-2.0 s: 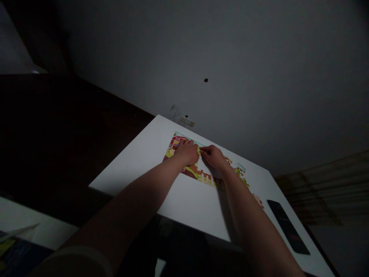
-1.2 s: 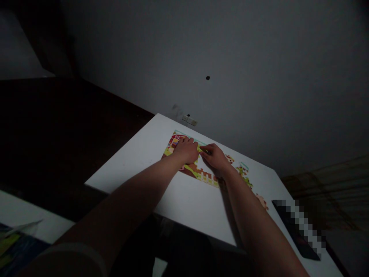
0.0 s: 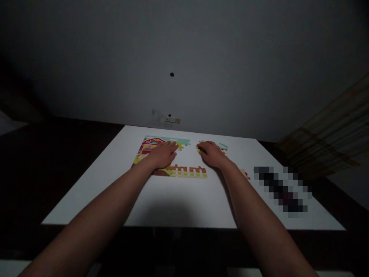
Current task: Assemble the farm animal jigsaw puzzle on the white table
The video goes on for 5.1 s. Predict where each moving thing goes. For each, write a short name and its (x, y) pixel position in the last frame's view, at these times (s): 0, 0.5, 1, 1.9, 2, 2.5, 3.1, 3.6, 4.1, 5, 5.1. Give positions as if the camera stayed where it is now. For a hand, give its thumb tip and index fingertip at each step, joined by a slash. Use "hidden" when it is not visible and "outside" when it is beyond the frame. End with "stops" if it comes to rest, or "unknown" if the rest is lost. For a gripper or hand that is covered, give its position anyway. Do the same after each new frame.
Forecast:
green and pink jigsaw piece: (199, 149) (201, 150) (204, 152) (189, 158) (189, 158) (189, 158) (189, 150) (191, 152) (188, 154) (178, 157) (177, 157)
left hand: (176, 153)/(178, 147) (172, 146)/(173, 145) (166, 145)/(170, 144) (169, 148)/(174, 148) stops
right hand: (200, 152)/(196, 147) (201, 153)/(194, 148) (205, 156)/(200, 152) (187, 158)/(185, 153) (186, 159)/(184, 154) (186, 160)/(184, 154) (191, 152)/(192, 143) (191, 153)/(191, 147) (189, 157)/(188, 149) (180, 162)/(179, 160) (181, 162)/(179, 161)

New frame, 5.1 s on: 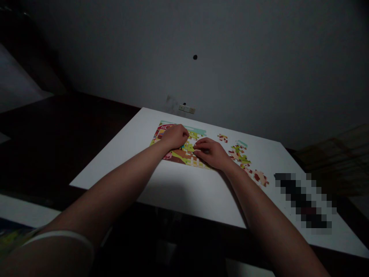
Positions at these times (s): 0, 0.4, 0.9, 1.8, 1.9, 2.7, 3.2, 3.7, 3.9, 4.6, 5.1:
cream jigsaw piece with red-brown tabs: (223, 138) (223, 138) (220, 140) (217, 144) (214, 145) (214, 152) stops

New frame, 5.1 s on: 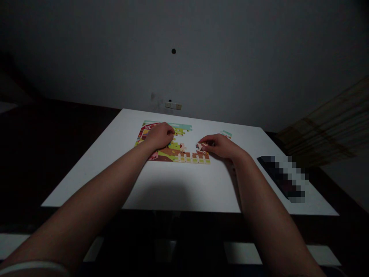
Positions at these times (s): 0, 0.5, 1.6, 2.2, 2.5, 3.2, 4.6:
cream jigsaw piece with red-brown tabs: (201, 148) (201, 149) (201, 148) (201, 148) (201, 148) (193, 145) (189, 147)
right hand: (200, 148)/(198, 146) (201, 150)/(199, 147) (205, 152)/(199, 144) (200, 145)/(199, 145) (200, 152)/(198, 144) (190, 145)/(188, 143) (189, 145)/(185, 145)

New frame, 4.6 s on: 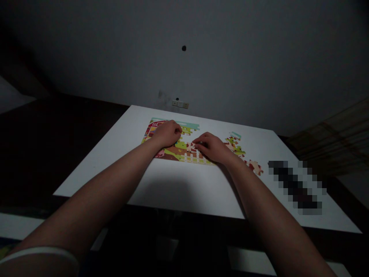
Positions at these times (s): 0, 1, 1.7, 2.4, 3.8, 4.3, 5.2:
cream jigsaw piece with red-brown tabs: (195, 146) (199, 142) (201, 146) (200, 144) (202, 142) (202, 142) (209, 147)
right hand: (195, 145)/(191, 144) (198, 140)/(199, 137) (198, 145)/(200, 144) (202, 146)/(197, 138) (232, 146)/(232, 143) (213, 142)/(212, 135) (209, 148)/(207, 146)

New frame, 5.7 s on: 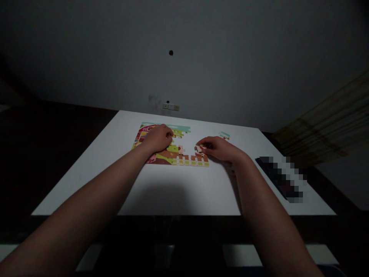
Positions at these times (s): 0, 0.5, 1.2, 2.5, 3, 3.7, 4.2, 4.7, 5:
cream jigsaw piece with red-brown tabs: (199, 149) (210, 139) stops
peach and brown jigsaw piece: hidden (220, 140) (202, 147) (189, 150) (185, 150) stops
right hand: (201, 150)/(196, 147) (219, 136)/(217, 133) (206, 145)/(200, 140) (191, 150)/(191, 149) (187, 150)/(183, 149) (186, 155)/(183, 146) (188, 153)/(184, 148) (187, 153)/(181, 145) (187, 153)/(181, 143)

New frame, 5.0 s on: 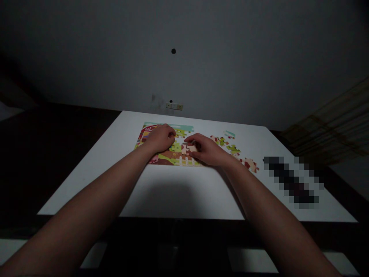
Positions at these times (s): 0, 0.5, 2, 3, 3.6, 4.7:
peach and brown jigsaw piece: (189, 148) (196, 142) (201, 143) hidden hidden hidden
pink jigsaw piece with brown patches: (251, 165) (251, 165) (251, 165) (192, 150) (191, 149) (186, 151)
left hand: (172, 137)/(175, 136) (173, 137)/(175, 136) (179, 141)/(180, 136) (176, 138)/(178, 135) stops
right hand: (190, 153)/(183, 143) (198, 143)/(192, 135) (249, 163)/(241, 154) (200, 145)/(197, 140) (197, 147)/(193, 141) (194, 149)/(194, 147)

